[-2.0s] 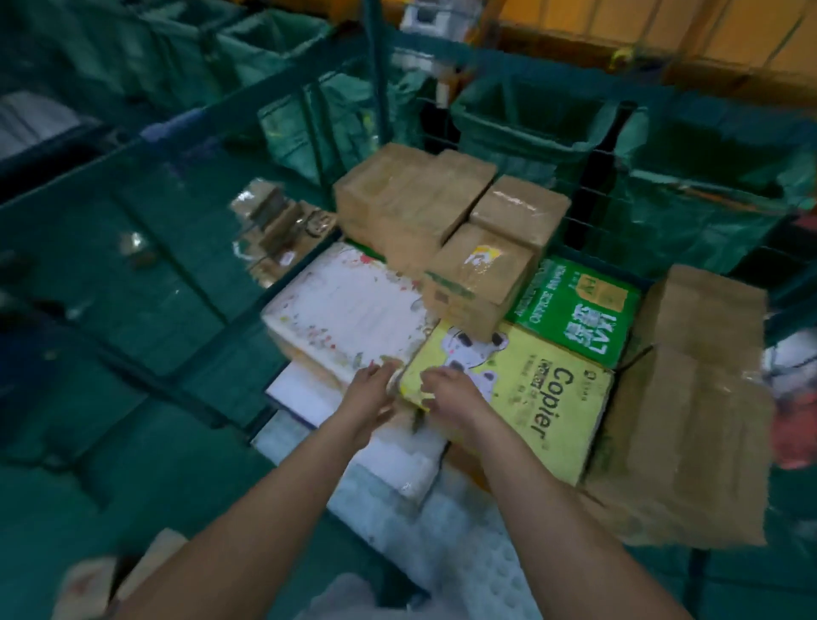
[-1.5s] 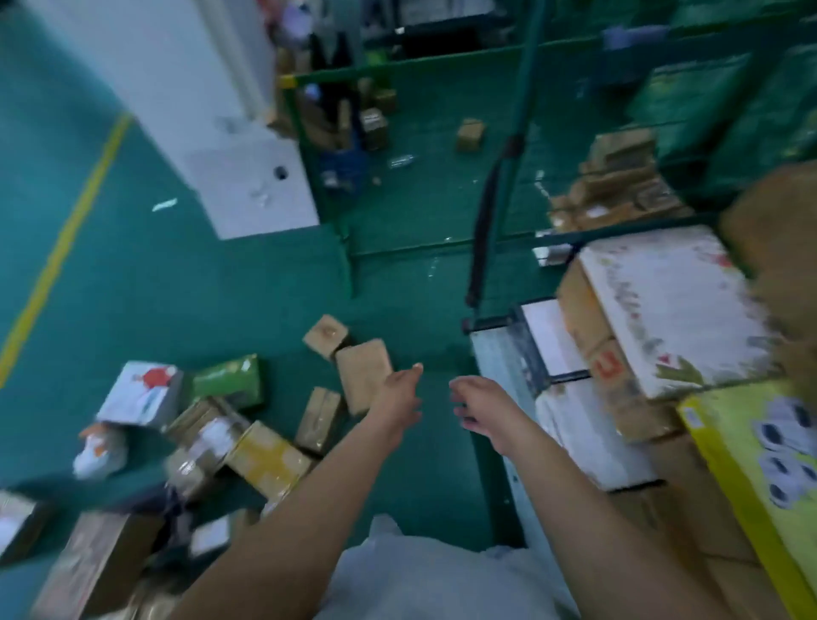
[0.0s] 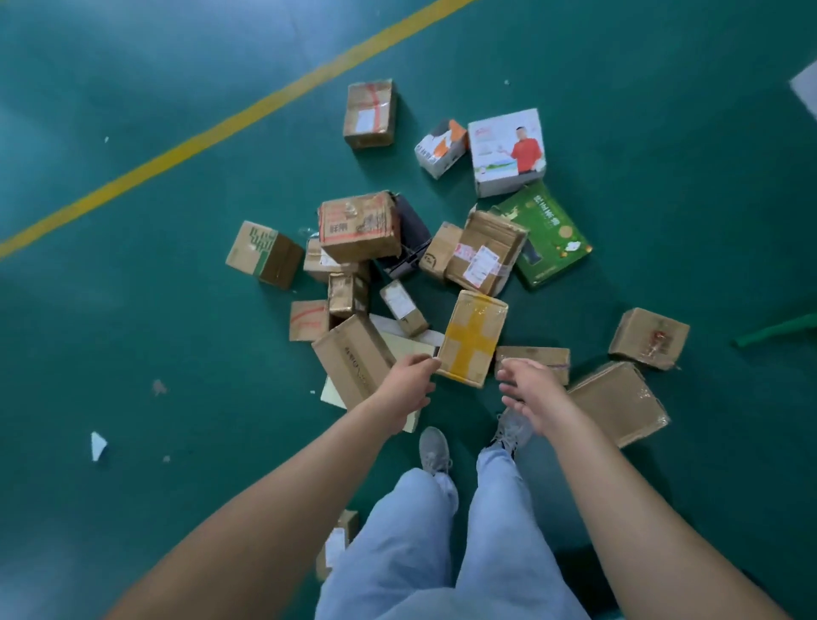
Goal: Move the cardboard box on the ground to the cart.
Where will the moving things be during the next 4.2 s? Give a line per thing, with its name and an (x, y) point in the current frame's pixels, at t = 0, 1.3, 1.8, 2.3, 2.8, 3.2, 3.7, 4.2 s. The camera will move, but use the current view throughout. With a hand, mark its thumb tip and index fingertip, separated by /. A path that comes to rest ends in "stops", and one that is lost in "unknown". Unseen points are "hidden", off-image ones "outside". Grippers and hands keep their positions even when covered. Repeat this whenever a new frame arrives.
cardboard box with yellow tape: (472, 337) (464, 352) (528, 379) outside outside outside outside outside
left hand: (439, 360)/(437, 362) (453, 326)/(439, 326) (526, 340)/(498, 326) outside outside unknown
right hand: (507, 363)/(500, 368) (480, 329)/(498, 335) (594, 372)/(605, 383) outside outside outside outside outside

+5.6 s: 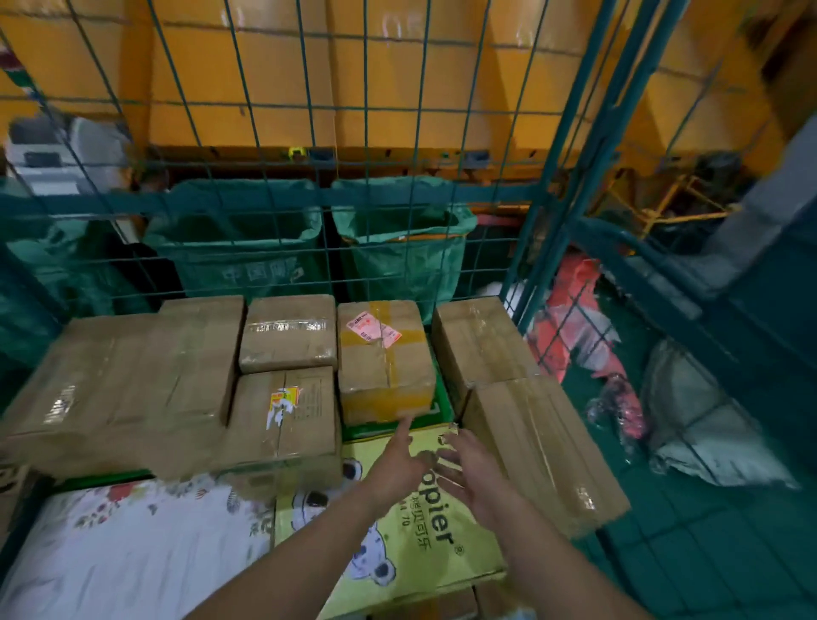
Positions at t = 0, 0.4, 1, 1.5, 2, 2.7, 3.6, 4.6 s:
left hand: (437, 450)/(411, 411) (545, 566)/(528, 537) outside unknown
right hand: (445, 437)/(453, 432) (588, 571)/(554, 574) unknown

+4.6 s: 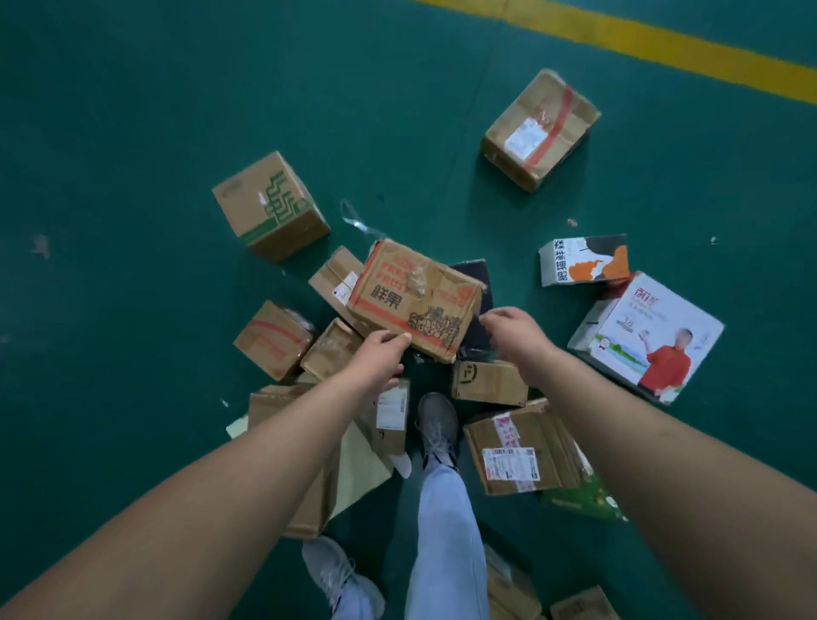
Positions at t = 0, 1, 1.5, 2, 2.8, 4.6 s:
cardboard fruit box with red print: (416, 299) (404, 333) (232, 468) outside outside hidden
left hand: (409, 335)/(396, 335) (380, 351)/(369, 358) (99, 593)/(124, 561) outside unknown
right hand: (484, 318)/(480, 322) (415, 330)/(434, 311) (124, 571)/(196, 488) unknown

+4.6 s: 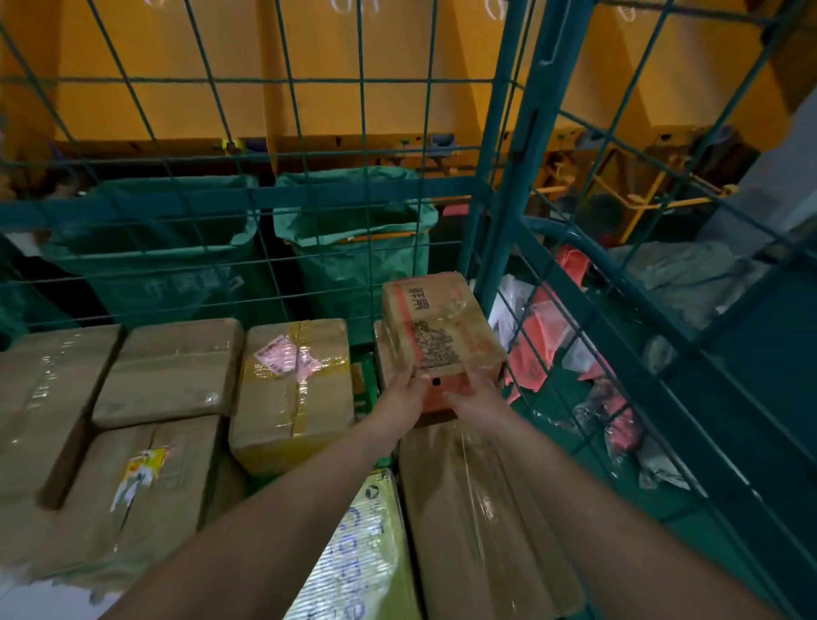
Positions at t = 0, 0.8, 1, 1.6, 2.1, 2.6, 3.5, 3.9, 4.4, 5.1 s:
right hand: (440, 395)/(450, 370) outside/(529, 596) outside unknown

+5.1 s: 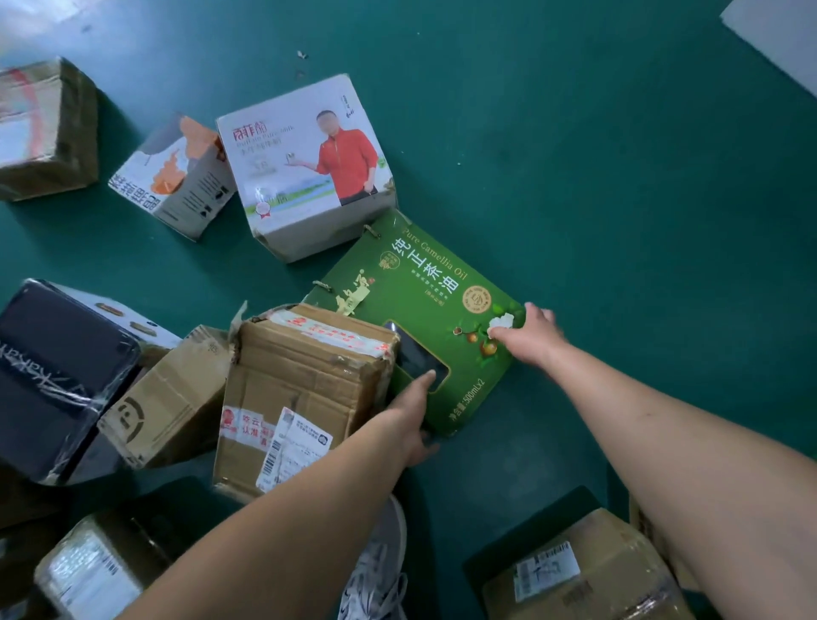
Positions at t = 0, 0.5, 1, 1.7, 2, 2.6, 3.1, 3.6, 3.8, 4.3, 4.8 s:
green camellia oil box: (419, 317) (513, 331) hidden hidden hidden hidden hidden hidden hidden hidden hidden
left hand: (438, 377)/(436, 402) (438, 416)/(401, 407) unknown
right hand: (491, 326)/(530, 303) (656, 351)/(709, 362) unknown

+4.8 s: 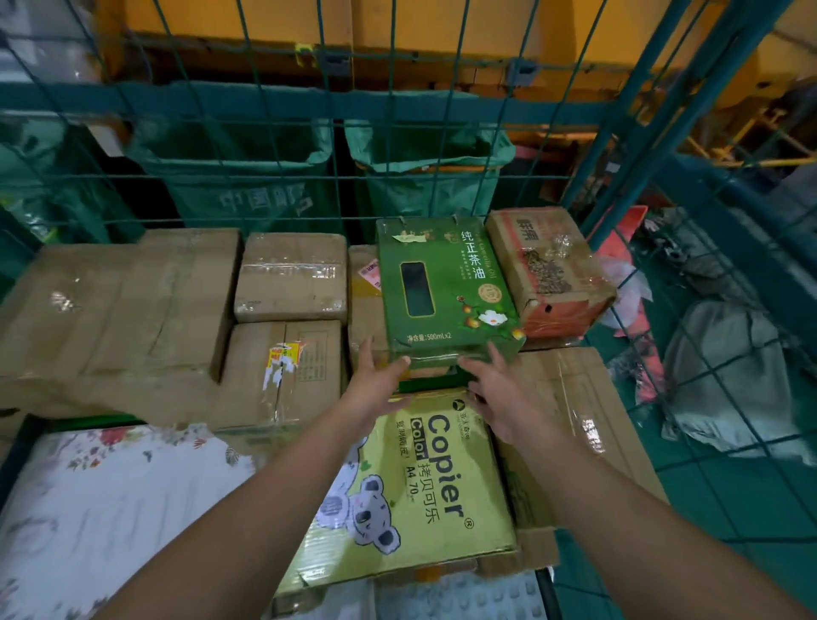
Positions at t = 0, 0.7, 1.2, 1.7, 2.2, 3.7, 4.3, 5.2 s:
left hand: (409, 359)/(371, 331) outside outside unknown
right hand: (456, 363)/(483, 339) outside outside unknown

